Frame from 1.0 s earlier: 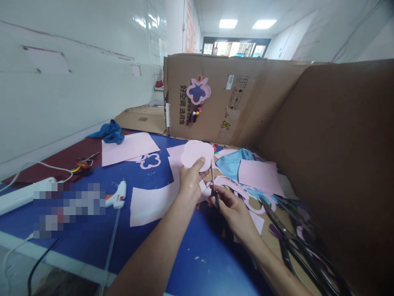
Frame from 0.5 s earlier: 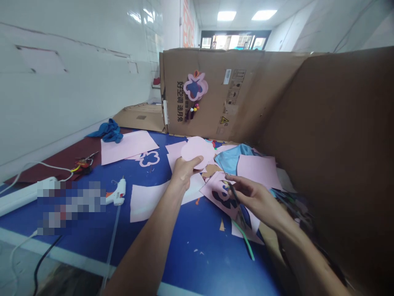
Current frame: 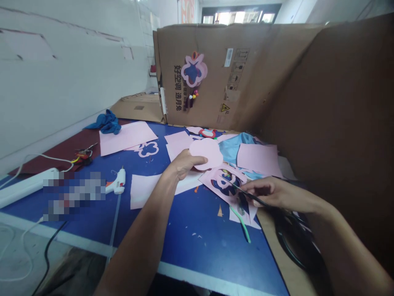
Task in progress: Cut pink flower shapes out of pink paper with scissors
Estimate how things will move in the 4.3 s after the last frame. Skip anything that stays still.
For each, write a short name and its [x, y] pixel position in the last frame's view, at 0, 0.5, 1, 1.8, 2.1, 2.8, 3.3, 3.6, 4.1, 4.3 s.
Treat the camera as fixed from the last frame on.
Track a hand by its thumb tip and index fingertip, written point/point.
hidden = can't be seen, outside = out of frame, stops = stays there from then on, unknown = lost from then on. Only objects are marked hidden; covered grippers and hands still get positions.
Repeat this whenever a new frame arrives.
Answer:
pink paper flower cutout: [206, 154] [215, 165] [218, 168] [219, 168] [218, 167] [218, 168] [218, 168] [219, 168] [206, 150] [204, 145]
small black-handled scissors: [247, 194] [250, 202] [247, 201] [247, 201] [247, 201] [247, 201] [246, 201] [246, 201] [247, 198] [245, 193]
left hand: [208, 162]/[208, 152] [214, 175]/[215, 168] [218, 177]/[219, 174] [219, 177]/[219, 176] [220, 177]/[220, 175] [219, 178]/[219, 175] [218, 178]/[218, 175] [219, 178]/[219, 175] [210, 158]/[208, 152] [209, 153]/[206, 148]
right hand: [248, 198]/[237, 199] [253, 209]/[241, 202] [251, 207]/[240, 204] [252, 208]/[239, 204] [250, 205]/[239, 203] [249, 207]/[239, 205] [251, 208]/[240, 206] [250, 207]/[240, 205] [248, 204]/[237, 202] [246, 198]/[236, 197]

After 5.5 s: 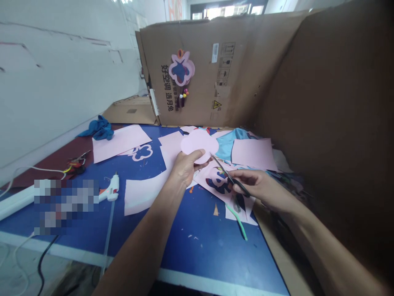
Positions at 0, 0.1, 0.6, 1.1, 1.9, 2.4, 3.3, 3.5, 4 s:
pink paper flower cutout: [199, 145] [199, 144] [209, 153] [211, 160] [214, 165] stops
small black-handled scissors: [232, 178] [238, 172] [246, 192] [247, 195] [248, 200] stops
left hand: [207, 151]/[204, 147] [206, 152]/[204, 146] [213, 164]/[213, 155] [215, 171]/[215, 162] [214, 177]/[216, 166] [214, 177]/[213, 168] stops
right hand: [233, 185]/[225, 177] [238, 179]/[231, 170] [247, 197]/[237, 193] [250, 202]/[240, 200] [251, 207]/[241, 204] [250, 205]/[241, 204] [249, 207]/[239, 204] stops

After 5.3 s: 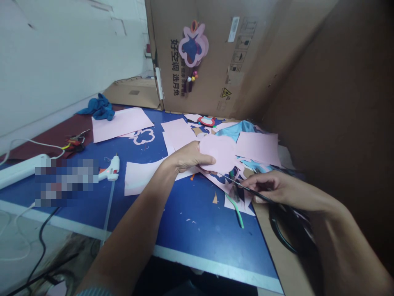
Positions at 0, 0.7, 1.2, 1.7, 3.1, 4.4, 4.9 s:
pink paper flower cutout: [218, 154] [218, 154] [219, 154] [219, 154] [206, 135] [211, 132] [213, 133]
small black-handled scissors: [246, 188] [247, 189] [247, 189] [247, 189] [237, 184] [216, 179] [216, 179]
left hand: [217, 165]/[216, 159] [218, 164]/[218, 158] [219, 164]/[219, 158] [218, 164]/[219, 158] [211, 144]/[208, 135] [216, 141]/[214, 136] [219, 141]/[217, 132]
right hand: [250, 195]/[239, 192] [249, 193]/[238, 191] [249, 193]/[239, 192] [249, 193]/[239, 193] [239, 190]/[229, 182] [218, 151]/[220, 155] [223, 150]/[223, 155]

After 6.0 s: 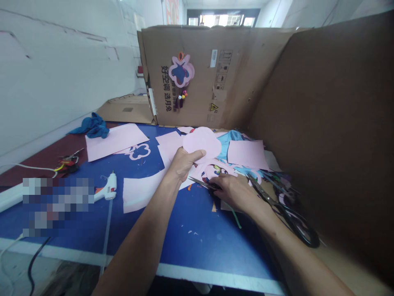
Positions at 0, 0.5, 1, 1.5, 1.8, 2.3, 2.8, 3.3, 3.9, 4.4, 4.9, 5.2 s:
pink paper flower cutout: [202, 145] [196, 145] [198, 147] [186, 145] [187, 147] [197, 154] [199, 157] stops
small black-handled scissors: [212, 187] [218, 174] [205, 174] [214, 167] [225, 172] [229, 185] [232, 186] stops
left hand: [207, 152]/[205, 142] [203, 150]/[201, 147] [204, 152]/[201, 149] [191, 152]/[190, 145] [190, 153]/[190, 145] [198, 163]/[201, 153] [199, 167]/[203, 157] [199, 169]/[203, 156] [199, 169]/[203, 155] [200, 170]/[204, 154] [199, 170]/[203, 156] [199, 170]/[203, 157]
right hand: [218, 190]/[209, 185] [217, 169]/[212, 162] [205, 174]/[200, 164] [210, 171]/[209, 163] [227, 182]/[219, 172] [234, 195]/[224, 190] [235, 196]/[223, 191] [235, 197]/[224, 193] stops

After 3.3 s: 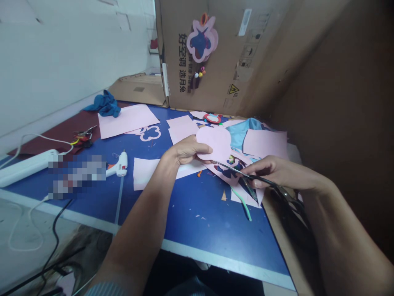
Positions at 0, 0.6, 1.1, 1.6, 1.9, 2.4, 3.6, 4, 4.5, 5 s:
pink paper flower cutout: [214, 143] [214, 143] [214, 144] [214, 144] [213, 144] [214, 144] [214, 144] [214, 145] [214, 145] [209, 135]
small black-handled scissors: [251, 176] [250, 176] [250, 176] [249, 176] [250, 177] [249, 178] [249, 177] [249, 177] [249, 177] [224, 183]
left hand: [213, 154]/[217, 141] [213, 154]/[218, 140] [213, 155]/[219, 139] [213, 155]/[218, 141] [213, 155]/[218, 143] [213, 155]/[218, 143] [213, 155]/[219, 139] [213, 155]/[219, 141] [213, 155]/[218, 142] [213, 145]/[213, 136]
right hand: [251, 187]/[237, 181] [249, 186]/[236, 181] [250, 187]/[236, 182] [248, 186]/[235, 181] [248, 187]/[235, 183] [249, 190]/[237, 184] [247, 186]/[234, 182] [246, 186]/[235, 182] [247, 187]/[235, 183] [229, 188]/[219, 186]

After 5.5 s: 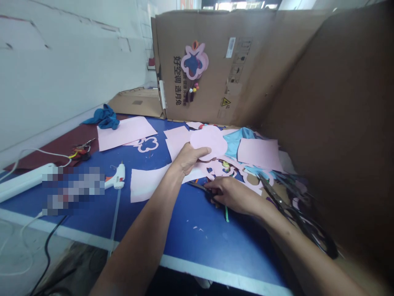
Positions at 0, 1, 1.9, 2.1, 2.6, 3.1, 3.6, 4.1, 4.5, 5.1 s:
pink paper flower cutout: [208, 142] [217, 143] [225, 151] [226, 153] [224, 150] [227, 152] [227, 151] [227, 151] [226, 149] [231, 147]
left hand: [213, 152]/[212, 142] [223, 151]/[221, 139] [232, 159]/[228, 155] [227, 150]/[223, 152] [219, 148]/[216, 151] [219, 144]/[217, 150] [218, 145]/[216, 150] [218, 146]/[216, 151] [217, 144]/[214, 149] [215, 143]/[211, 147]
right hand: [219, 198]/[206, 197] [223, 159]/[225, 164] [236, 152]/[237, 157] [237, 152]/[239, 158] [244, 146]/[239, 155] [236, 151]/[239, 158] [238, 151]/[239, 157] [240, 150]/[241, 155] [244, 148]/[240, 155] [238, 151]/[242, 159]

